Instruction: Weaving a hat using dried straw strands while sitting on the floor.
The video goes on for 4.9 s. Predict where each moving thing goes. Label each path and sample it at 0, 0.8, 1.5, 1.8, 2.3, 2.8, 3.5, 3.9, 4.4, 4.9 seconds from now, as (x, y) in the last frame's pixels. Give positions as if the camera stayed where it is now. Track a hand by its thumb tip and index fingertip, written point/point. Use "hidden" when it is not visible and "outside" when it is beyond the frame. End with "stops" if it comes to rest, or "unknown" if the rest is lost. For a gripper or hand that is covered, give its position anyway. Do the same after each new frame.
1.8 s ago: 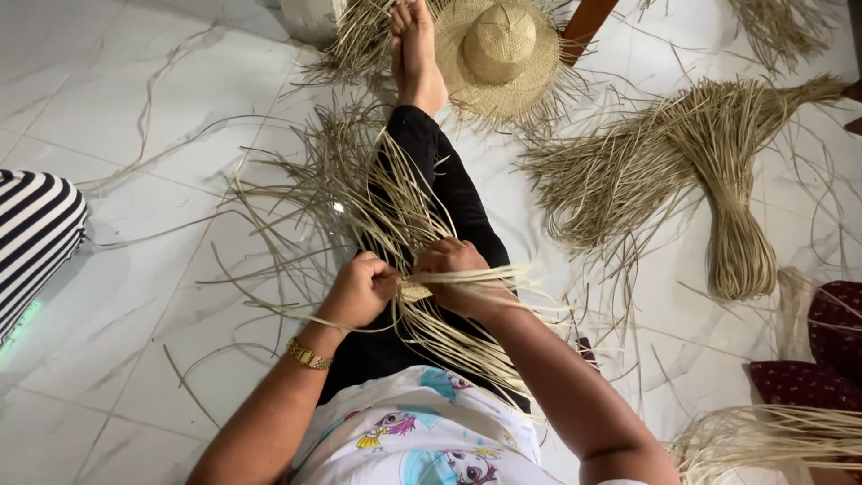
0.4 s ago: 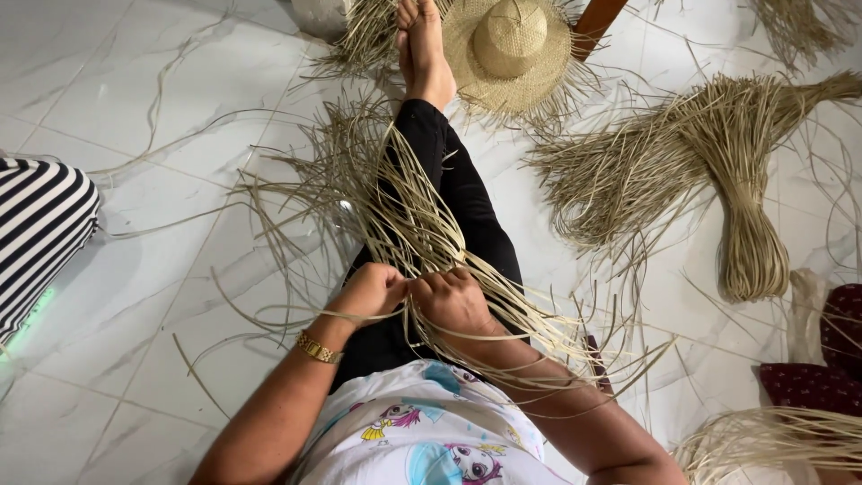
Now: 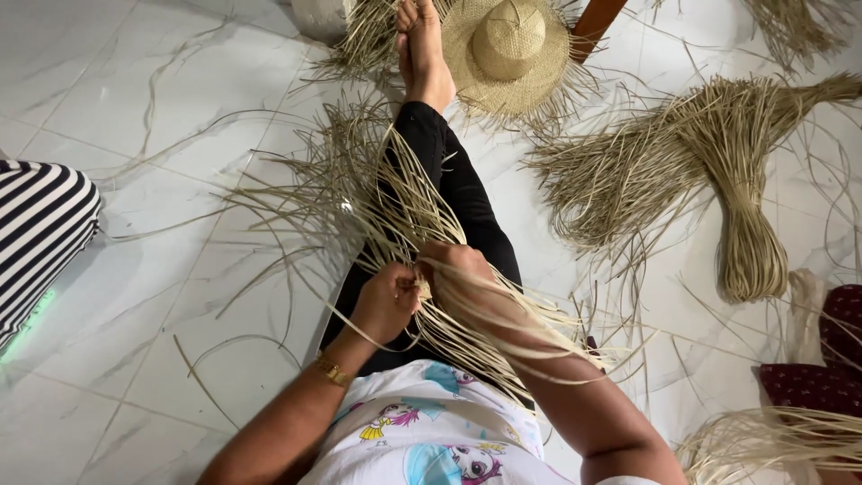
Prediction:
left hand: (411, 286)/(411, 271) (415, 285)/(418, 288) (415, 287)/(419, 289) (419, 290)/(419, 291) (417, 293)/(416, 300) (423, 294)/(426, 298) (419, 288)/(413, 295) (423, 293)/(415, 294) (420, 288)/(412, 304) (415, 298)/(421, 295)
right hand: (420, 270)/(420, 266) (424, 294)/(428, 291) (435, 293)/(435, 293) (430, 281)/(427, 274) (432, 287)/(433, 285) (449, 294)/(444, 298) (431, 294)/(437, 288) (439, 287)/(437, 274) (449, 280)/(455, 284) (435, 299)/(431, 280)

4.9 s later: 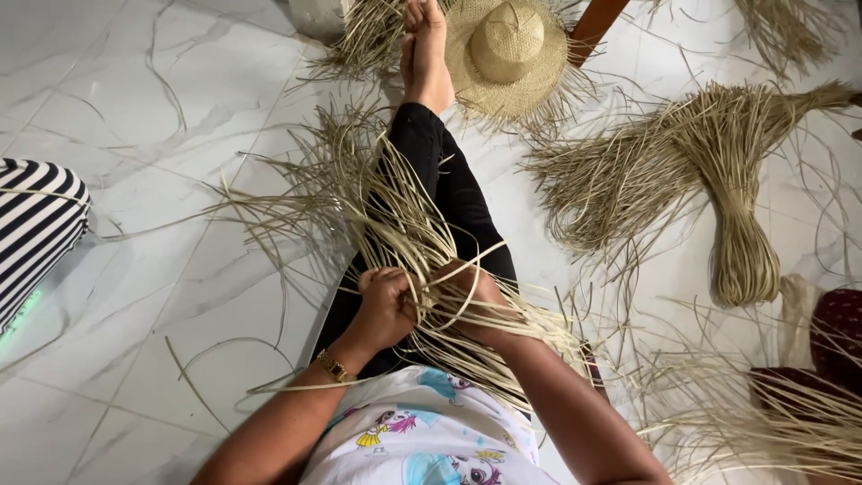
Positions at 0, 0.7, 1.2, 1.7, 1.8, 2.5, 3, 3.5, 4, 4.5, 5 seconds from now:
partly woven straw hat with long loose strands: (428, 290) (432, 289) (436, 290) (431, 285) (430, 285) (439, 273) (430, 283) (431, 279) (441, 263) (411, 256) (409, 242)
left hand: (412, 302)/(418, 299) (416, 303)/(426, 293) (421, 305)/(422, 299) (415, 304)/(417, 299) (420, 301)/(422, 295) (440, 264)/(438, 263) (375, 202)/(364, 210) (407, 240)/(387, 281) (449, 292)/(425, 276) (401, 255)/(372, 247) (401, 239)/(367, 253)
right hand: (432, 304)/(428, 284) (439, 301)/(438, 290) (443, 293)/(440, 287) (443, 285)/(441, 281) (445, 282)/(444, 280) (398, 293)/(422, 284) (522, 416)/(536, 430) (625, 324)/(642, 322) (448, 294)/(462, 232) (456, 318)/(456, 323) (416, 386)/(425, 329)

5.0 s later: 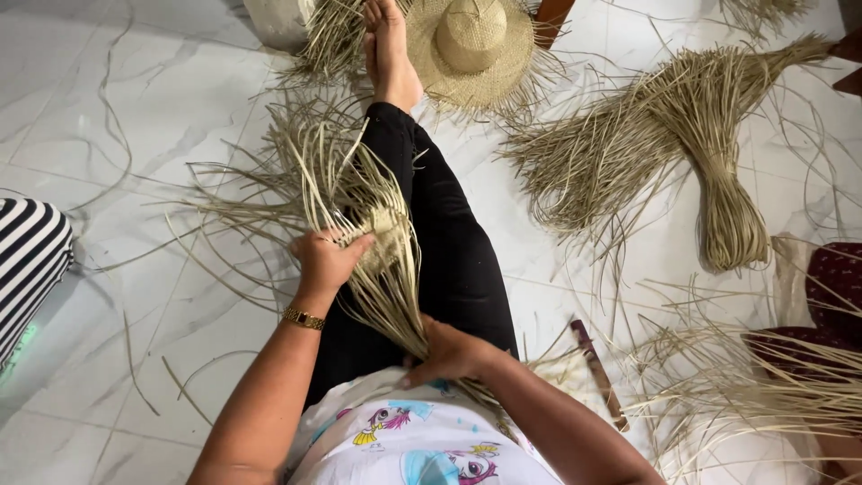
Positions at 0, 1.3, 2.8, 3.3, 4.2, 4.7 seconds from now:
partly woven straw hat with long loose strands: (379, 240) (404, 252) (396, 259) (408, 263) stops
left hand: (375, 237)/(344, 255) (309, 187)/(372, 208) (392, 270)/(380, 283) (376, 248)/(374, 261) (418, 269)/(416, 249) (227, 256)/(248, 287)
right hand: (400, 381)/(408, 324) (464, 368)/(473, 376) (394, 301)/(399, 308) (530, 198)/(532, 196) (443, 256)/(421, 255) (518, 193)/(515, 196)

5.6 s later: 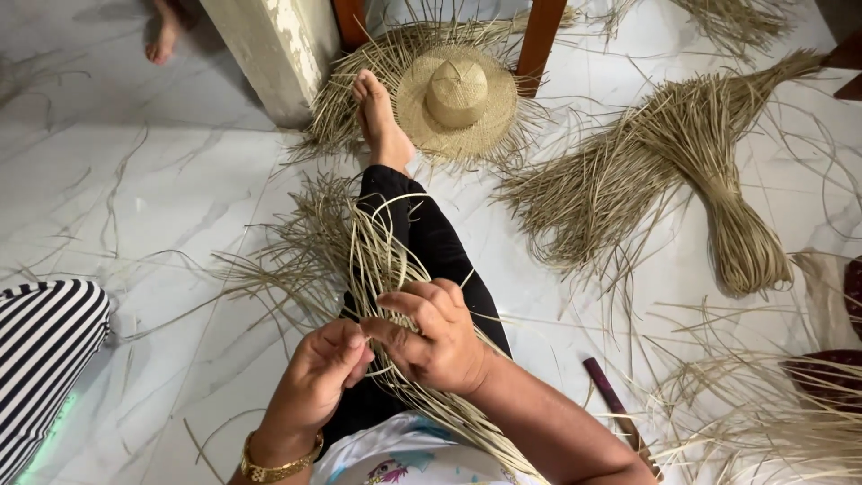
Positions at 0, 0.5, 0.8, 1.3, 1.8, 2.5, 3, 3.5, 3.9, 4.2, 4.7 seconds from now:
single long straw strand: (366, 338) (269, 403) (219, 344) (365, 294) (341, 358) (337, 371) (377, 301) (385, 310) (407, 304) (474, 288) (495, 288)
left hand: (358, 340)/(366, 360) (95, 354)/(118, 372) (31, 396)/(50, 418) (355, 333)/(366, 302) (232, 306)/(229, 296) (143, 322)/(148, 314) (347, 373)/(369, 358) (376, 319)/(377, 313) (380, 317)/(377, 312) (369, 312)/(372, 314) (354, 315)/(354, 315)
right hand: (382, 331)/(365, 321) (522, 220)/(515, 223) (593, 206)/(582, 199) (361, 321)/(347, 322) (437, 393)/(433, 410) (523, 388)/(522, 395) (423, 243)/(403, 263) (393, 308)/(400, 309) (438, 298)/(443, 297) (571, 271)/(576, 274) (640, 271)/(671, 270)

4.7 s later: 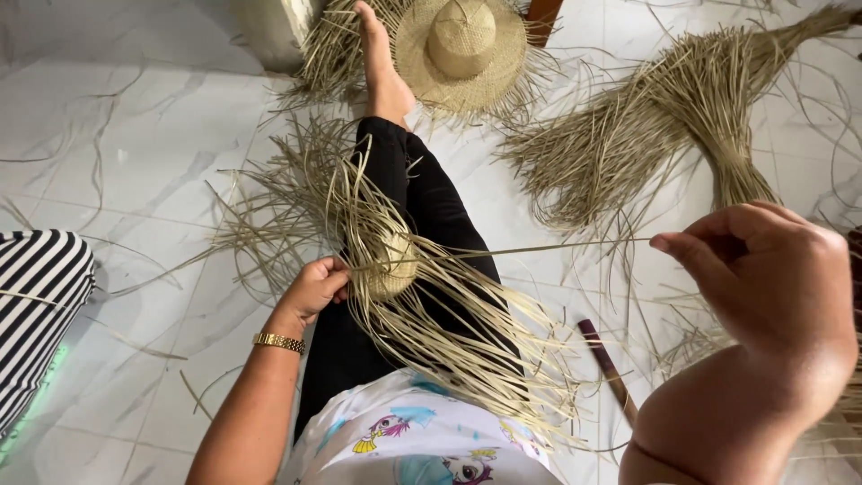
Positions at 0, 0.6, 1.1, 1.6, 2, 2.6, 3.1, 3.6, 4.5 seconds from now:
partly woven straw hat with long loose strands: (382, 265) (387, 265) (384, 257) (392, 264) (395, 272) (383, 282) (390, 280) stops
single long straw strand: (498, 252) (465, 248) (448, 238) (446, 244) (418, 269) hidden hidden hidden hidden
left hand: (349, 276)/(350, 276) (354, 276)/(353, 280) (348, 260)/(351, 262) (352, 268)/(352, 269) (361, 283)/(363, 281) (371, 289)/(370, 288) (366, 282)/(371, 283) (369, 281)/(372, 285) (378, 283)/(383, 281)
right hand: (658, 237)/(691, 238) (578, 211)/(585, 228) (474, 320)/(485, 315) (478, 347)/(494, 356) (421, 287)/(427, 283) (372, 273)/(372, 277) (413, 294)/(386, 268) (368, 282)/(367, 272) (393, 281)/(389, 278)

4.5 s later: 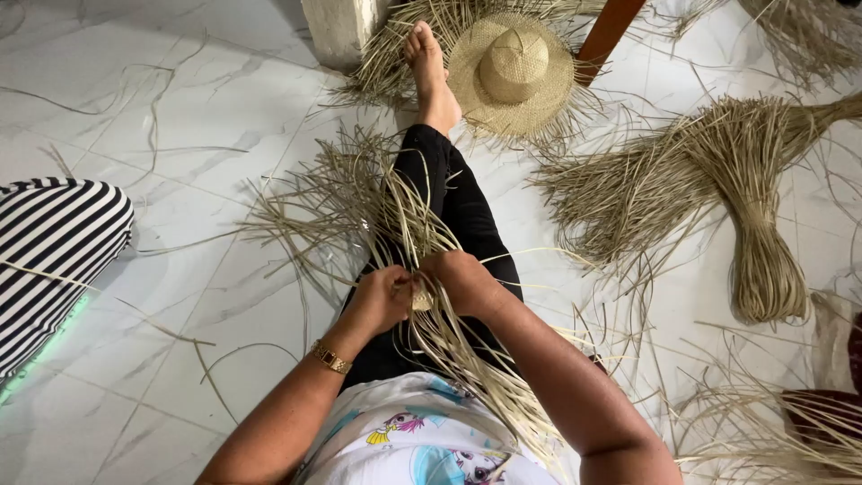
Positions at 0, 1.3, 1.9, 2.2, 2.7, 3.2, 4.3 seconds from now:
partly woven straw hat with long loose strands: (423, 288) (432, 297) stops
left hand: (412, 285)/(416, 285) (420, 301)/(421, 304) (425, 309)/(428, 303) (426, 310)/(435, 308) (440, 307)/(432, 308) (435, 309)/(431, 303) (437, 296)/(438, 294)
right hand: (428, 285)/(424, 282) (430, 301)/(431, 296) (439, 307)/(440, 302) (441, 298)/(437, 295) (437, 318)/(444, 311) (442, 300)/(443, 298) (444, 299)/(449, 298)

